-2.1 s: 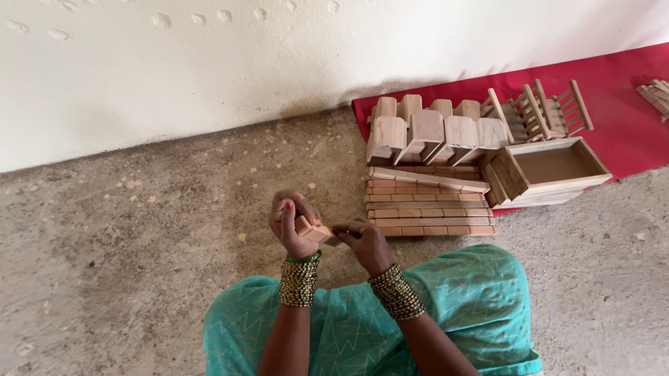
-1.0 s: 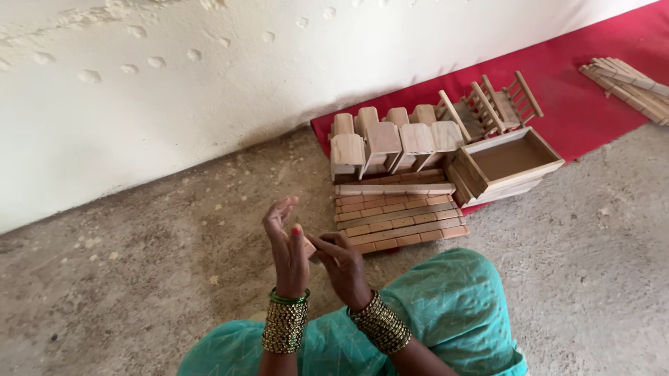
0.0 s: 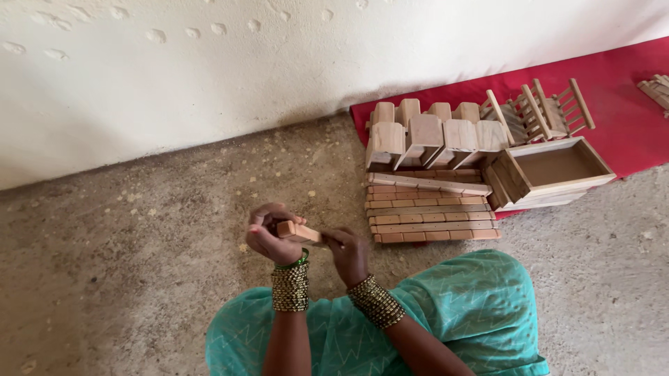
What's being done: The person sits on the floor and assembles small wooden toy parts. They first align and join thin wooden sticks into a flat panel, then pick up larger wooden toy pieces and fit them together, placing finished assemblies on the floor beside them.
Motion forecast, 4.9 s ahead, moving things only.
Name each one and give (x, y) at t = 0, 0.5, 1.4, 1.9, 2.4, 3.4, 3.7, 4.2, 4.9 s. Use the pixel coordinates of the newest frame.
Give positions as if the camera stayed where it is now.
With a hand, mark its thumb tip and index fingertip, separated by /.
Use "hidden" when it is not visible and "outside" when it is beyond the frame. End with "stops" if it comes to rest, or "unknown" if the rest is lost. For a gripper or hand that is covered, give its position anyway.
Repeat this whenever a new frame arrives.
notched wooden stick: (301, 232) (302, 232) (239, 197) (182, 221) (188, 240) stops
pale notched wooden stick: (430, 184) (430, 184) (430, 184) (430, 184) (430, 184) (423, 188) (393, 193) (300, 213) (298, 234)
left hand: (250, 229)/(280, 208) (285, 206)/(281, 201) (254, 208)/(243, 214) (198, 229)/(174, 236) (191, 247)/(177, 249) (332, 256)/(319, 239) (330, 231)/(313, 217) (266, 216)/(263, 198) (266, 220)/(267, 207)
right hand: (328, 236)/(324, 229) (329, 235)/(326, 229) (349, 243)/(344, 239) (346, 244)/(342, 241) (341, 245)/(338, 242) (392, 181)/(389, 172) (369, 193)/(359, 180) (282, 217)/(276, 201) (289, 242)/(291, 221)

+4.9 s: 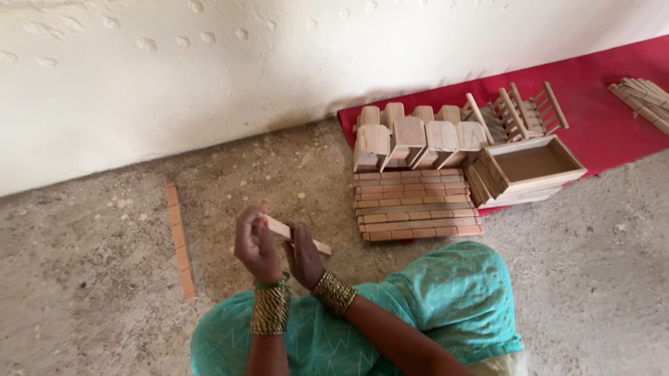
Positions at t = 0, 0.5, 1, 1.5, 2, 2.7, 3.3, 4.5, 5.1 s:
pale notched wooden stick: (291, 234) (299, 235) (259, 224) (231, 227) (250, 215) (180, 217) (189, 234) (190, 235) (184, 226)
left hand: (259, 219)/(260, 207) (271, 219)/(278, 210) (266, 211)/(261, 209) (211, 224)/(233, 214) (268, 211)/(268, 208) (198, 229)/(169, 222) (204, 244)/(173, 234) (213, 270)/(190, 255) (204, 241)/(178, 220)
right hand: (282, 242)/(283, 221) (273, 236)/(280, 218) (288, 247)/(293, 241) (293, 274)/(300, 267) (322, 241)/(321, 268) (329, 240)/(341, 262) (338, 246)/(350, 264) (336, 250)/(346, 265) (362, 241)/(364, 227)

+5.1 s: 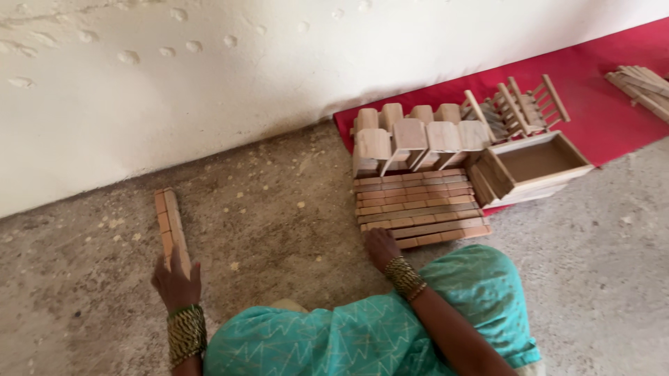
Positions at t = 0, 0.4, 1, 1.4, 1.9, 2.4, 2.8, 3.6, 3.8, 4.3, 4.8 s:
notched wooden stick: (431, 238) (405, 241) (337, 259) (333, 252) (281, 255) (259, 219) (182, 233) (194, 237) (195, 239) stops
left hand: (201, 257)/(173, 238) (305, 214)/(291, 205) (271, 225)/(280, 204) (291, 220)/(291, 205) (203, 229)/(194, 217) (269, 210)/(250, 209) (192, 227)/(168, 237) (204, 237)/(177, 224) (217, 246)/(200, 222) (204, 246)/(190, 220) (224, 295)/(155, 309)
right hand: (364, 247)/(365, 233) (332, 246)/(343, 238) (307, 237)/(311, 229) (303, 239)/(314, 232) (334, 274)/(344, 265) (294, 252)/(313, 278) (335, 244)/(354, 262) (348, 256)/(362, 272) (348, 258)/(362, 273) stops

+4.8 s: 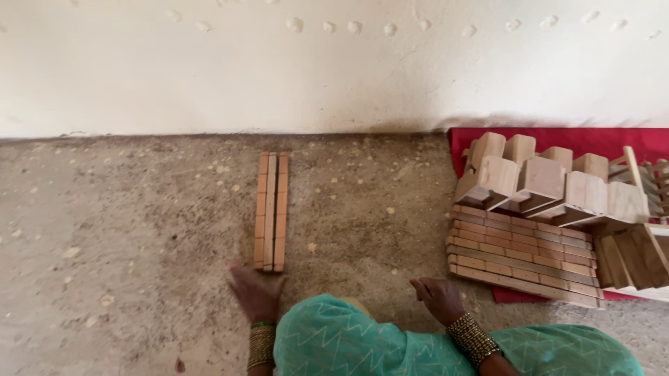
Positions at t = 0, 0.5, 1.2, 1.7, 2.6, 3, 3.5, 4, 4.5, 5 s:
notched wooden stick: (526, 286) (526, 286) (525, 285) (506, 286) (408, 247) (355, 245) (309, 185) (296, 204) (290, 206) (284, 207)
left hand: (289, 270)/(231, 258) (293, 248)/(279, 223) (285, 231)/(254, 204) (410, 246)/(390, 221) (391, 228)/(403, 216) (321, 201)/(328, 205) (316, 185)/(292, 181) (294, 201)/(277, 184) (299, 205)/(252, 197) (291, 202)/(251, 191)
right hand: (413, 280)/(421, 297) (416, 279)/(425, 297) (440, 269)/(449, 246) (427, 256)/(441, 250) (394, 262)/(405, 256) (390, 274)/(413, 272) (406, 264)/(417, 274) (416, 271)/(420, 287) stops

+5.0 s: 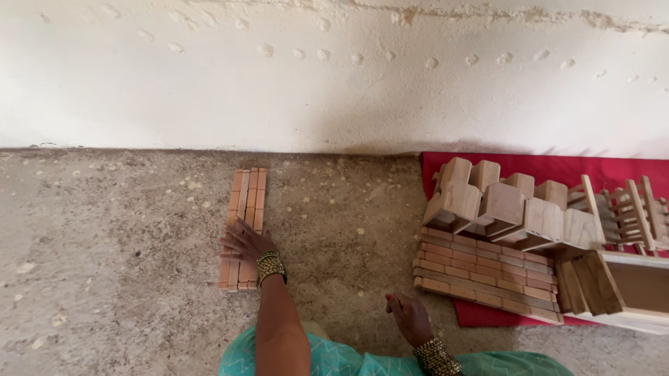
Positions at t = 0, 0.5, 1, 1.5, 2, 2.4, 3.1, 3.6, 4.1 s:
notched wooden stick: (487, 300) (489, 299) (485, 306) (439, 320) (356, 270) (326, 237) (276, 219) (268, 224) (272, 227)
left hand: (268, 219)/(227, 207) (307, 214)/(273, 192) (396, 277)/(380, 257) (411, 293)/(387, 238) (307, 220)/(292, 210) (225, 222)/(201, 220) (221, 246)/(212, 240) (227, 242)/(214, 236) (261, 222)/(246, 213)
right hand: (388, 295)/(391, 311) (416, 284)/(426, 274) (397, 277)/(407, 268) (377, 273)/(388, 257) (377, 301)/(399, 295) (345, 281)/(347, 271) (276, 261)/(298, 274) (271, 282)/(279, 279) (421, 274)/(436, 246)

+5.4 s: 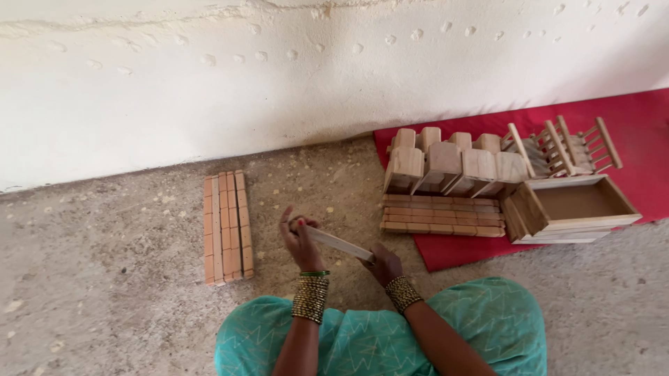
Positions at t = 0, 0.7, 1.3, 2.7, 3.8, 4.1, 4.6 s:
grayish notched wooden stick: (334, 242) (291, 215) (264, 214) (252, 219) stops
notched wooden stick: (443, 229) (443, 229) (443, 229) (444, 230) (351, 232) (334, 232) (290, 208)
left hand: (299, 217)/(291, 205) (190, 240)/(168, 244) (189, 256)/(174, 256) (217, 236)/(198, 232) (322, 225)/(319, 208) (307, 222)/(313, 209) (203, 234)/(179, 231)
right hand: (352, 253)/(364, 247) (324, 251)/(337, 249) (278, 247)/(295, 246) (386, 237)/(393, 214) (313, 234)/(316, 217) (352, 234)/(356, 229) (315, 247)/(330, 245)

